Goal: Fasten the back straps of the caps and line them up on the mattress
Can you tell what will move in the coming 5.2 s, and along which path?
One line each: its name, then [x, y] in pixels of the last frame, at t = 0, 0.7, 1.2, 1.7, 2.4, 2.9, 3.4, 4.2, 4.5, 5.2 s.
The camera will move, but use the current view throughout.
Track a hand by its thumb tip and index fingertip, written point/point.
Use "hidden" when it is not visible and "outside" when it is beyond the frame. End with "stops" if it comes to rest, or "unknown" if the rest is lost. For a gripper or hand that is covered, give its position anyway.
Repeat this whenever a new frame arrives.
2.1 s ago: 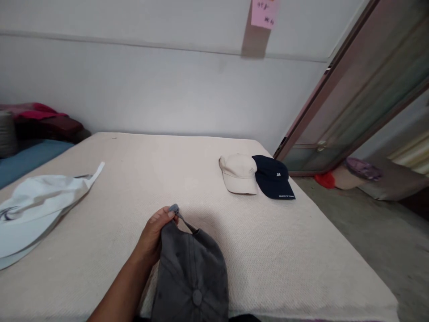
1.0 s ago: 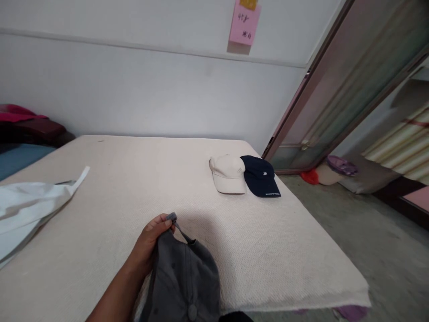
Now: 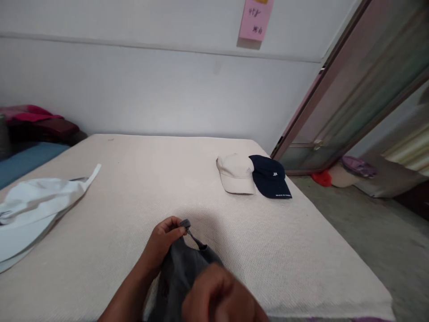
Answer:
gray baseball cap: [184, 276] [200, 308] [200, 311] [198, 316] [199, 317] [199, 318] [201, 315] [200, 315] [201, 317] [202, 319]
left hand: [187, 228]/[184, 229] [199, 244]/[195, 243] [197, 250]/[196, 241] [196, 259]/[196, 259] [197, 254]/[195, 257] [201, 259]/[199, 261] [200, 256]/[197, 259] [203, 255]/[200, 258] [203, 259]/[200, 258] [205, 261]/[203, 259]

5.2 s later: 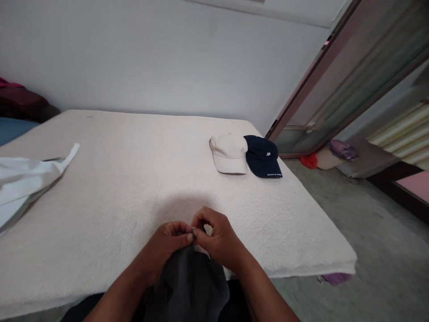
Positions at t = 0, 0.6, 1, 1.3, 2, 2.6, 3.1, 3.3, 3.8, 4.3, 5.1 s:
right hand: [198, 230]/[196, 230] [194, 224]/[195, 222] [203, 225]/[199, 226] [199, 226]/[200, 229] [196, 225]/[199, 219] [198, 231]/[198, 227] [200, 234]/[196, 230] stops

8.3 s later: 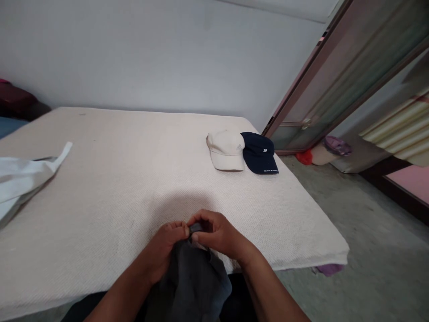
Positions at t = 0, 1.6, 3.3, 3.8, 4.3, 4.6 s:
gray baseball cap: [196, 282] [201, 280] [172, 277] [183, 269] [190, 267] [189, 268]
left hand: [192, 233]/[190, 236] [193, 232]/[191, 233] [164, 215]/[165, 215] [167, 214]/[168, 214] [177, 216]/[177, 217] [178, 221]/[179, 223]
right hand: [194, 236]/[188, 227] [198, 233]/[196, 224] [198, 279]/[187, 282] [185, 221]/[181, 236] [190, 226]/[187, 224] [191, 228]/[187, 224]

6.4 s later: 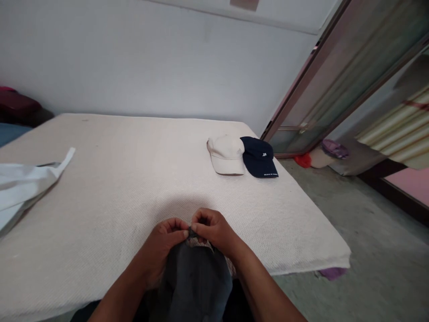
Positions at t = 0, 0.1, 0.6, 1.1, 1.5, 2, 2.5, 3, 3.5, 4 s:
left hand: [191, 232]/[188, 230] [192, 232]/[188, 229] [192, 231]/[188, 229] [192, 231]/[187, 229] [193, 234]/[187, 230] [194, 233]/[188, 233] [191, 232]/[189, 234] [192, 234]/[193, 231] [193, 237]/[192, 237] [194, 240]/[193, 240]
right hand: [192, 226]/[195, 228] [191, 227]/[195, 229] [193, 230]/[196, 231] [192, 231]/[193, 229] [193, 229]/[194, 228] [193, 229]/[195, 228] [191, 228]/[192, 228] [191, 229]/[193, 229] [191, 236]/[187, 228] [196, 242]/[190, 233]

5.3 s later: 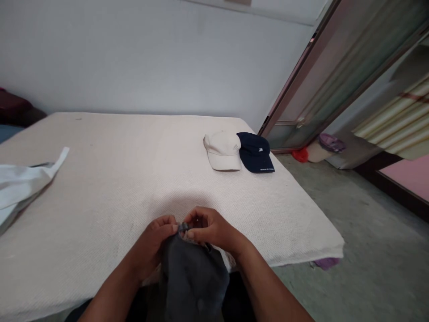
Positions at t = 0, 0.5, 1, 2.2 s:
gray baseball cap: [195, 277] [197, 266] [189, 250] [190, 230]
right hand: [189, 235]/[187, 226] [210, 200]/[211, 205] [211, 199]/[206, 196] [225, 221]/[215, 197]

